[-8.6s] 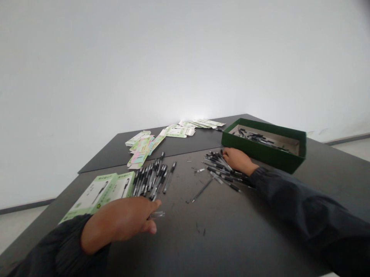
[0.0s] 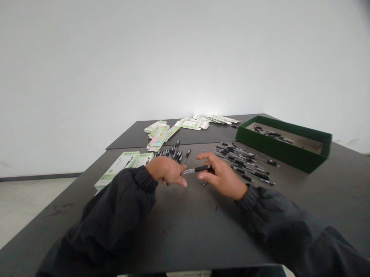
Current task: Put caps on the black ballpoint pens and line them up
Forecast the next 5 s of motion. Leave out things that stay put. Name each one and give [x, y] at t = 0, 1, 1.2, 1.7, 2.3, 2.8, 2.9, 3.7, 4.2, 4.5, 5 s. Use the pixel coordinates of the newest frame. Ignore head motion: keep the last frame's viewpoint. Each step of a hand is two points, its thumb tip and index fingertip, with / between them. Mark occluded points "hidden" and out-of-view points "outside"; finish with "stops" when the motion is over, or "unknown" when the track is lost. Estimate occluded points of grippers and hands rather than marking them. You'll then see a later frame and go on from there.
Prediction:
left hand: [186, 186]/[184, 172] [185, 190]/[185, 181] [186, 190]/[185, 182] [186, 191]/[185, 184] [186, 191]/[184, 186] [183, 187]/[179, 188] [183, 187]/[178, 188] [183, 185]/[175, 191] [182, 186]/[176, 188] stops
right hand: [198, 175]/[197, 161] [203, 172]/[206, 174] [202, 173]/[202, 168] [203, 172]/[205, 173] [203, 174]/[204, 172] [210, 160]/[208, 159] [208, 161]/[208, 162] [215, 159]/[211, 159] [212, 160]/[212, 160] [212, 160]/[212, 160] [208, 165]/[208, 164]

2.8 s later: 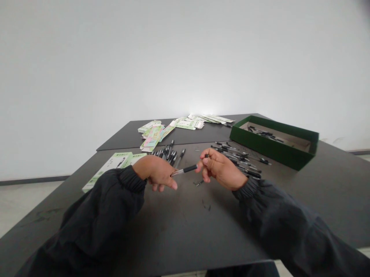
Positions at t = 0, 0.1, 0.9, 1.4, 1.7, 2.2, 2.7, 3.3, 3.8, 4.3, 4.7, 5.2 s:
right hand: [202, 160]/[201, 159] [201, 162]/[200, 163] [207, 160]/[203, 159] [204, 161]/[204, 160] [204, 160]/[205, 160] [200, 165]/[201, 164] [199, 168]/[200, 165] [206, 158]/[207, 158] [193, 166]/[198, 181] [193, 170]/[196, 180] [193, 170]/[197, 180] [195, 168]/[197, 176]

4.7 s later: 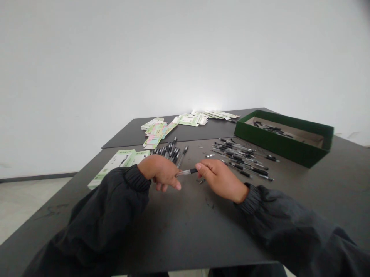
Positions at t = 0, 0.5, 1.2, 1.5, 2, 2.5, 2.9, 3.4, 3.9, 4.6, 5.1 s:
black-grip ballpoint pen: [189, 172] [190, 170] [192, 169] [201, 162] [199, 168] [200, 169] [205, 174] [202, 173] [198, 171] stops
clear plastic pen piece: hidden hidden hidden [179, 170] [181, 173] [182, 172] [181, 174] [181, 174] [182, 175] [184, 178] [185, 176]
left hand: [180, 189]/[177, 189] [180, 188]/[175, 189] [178, 187]/[173, 190] [177, 186]/[174, 185] [179, 188]/[175, 188] [180, 189]/[177, 186] [179, 189]/[176, 189] [179, 190]/[174, 192] [180, 191]/[174, 193] [181, 193]/[175, 195] [183, 193]/[170, 198]
right hand: [196, 167]/[200, 177] [198, 165]/[201, 174] [198, 166]/[201, 173] [204, 164]/[201, 164] [200, 169]/[197, 169] [201, 166]/[199, 167] [208, 164]/[210, 162] [201, 159]/[201, 159] [200, 161]/[197, 161] [195, 170]/[195, 167] [194, 176]/[191, 171]

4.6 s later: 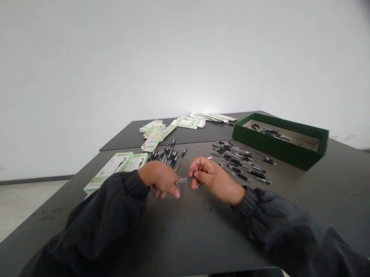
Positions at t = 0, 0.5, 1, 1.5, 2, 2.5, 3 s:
clear plastic pen piece: [182, 181] [183, 179] [183, 181] [183, 181] [183, 181] [186, 168] [200, 167]
left hand: [178, 197]/[172, 198] [180, 197]/[167, 201] [181, 197]/[166, 203] [181, 198]/[167, 202] [180, 197]/[167, 203] [180, 187]/[179, 175] [185, 198]/[184, 183]
right hand: [192, 173]/[192, 170] [192, 179]/[188, 174] [196, 181]/[187, 174] [196, 184]/[186, 174] [191, 187]/[185, 178] [198, 164]/[198, 165] [205, 158]/[203, 151]

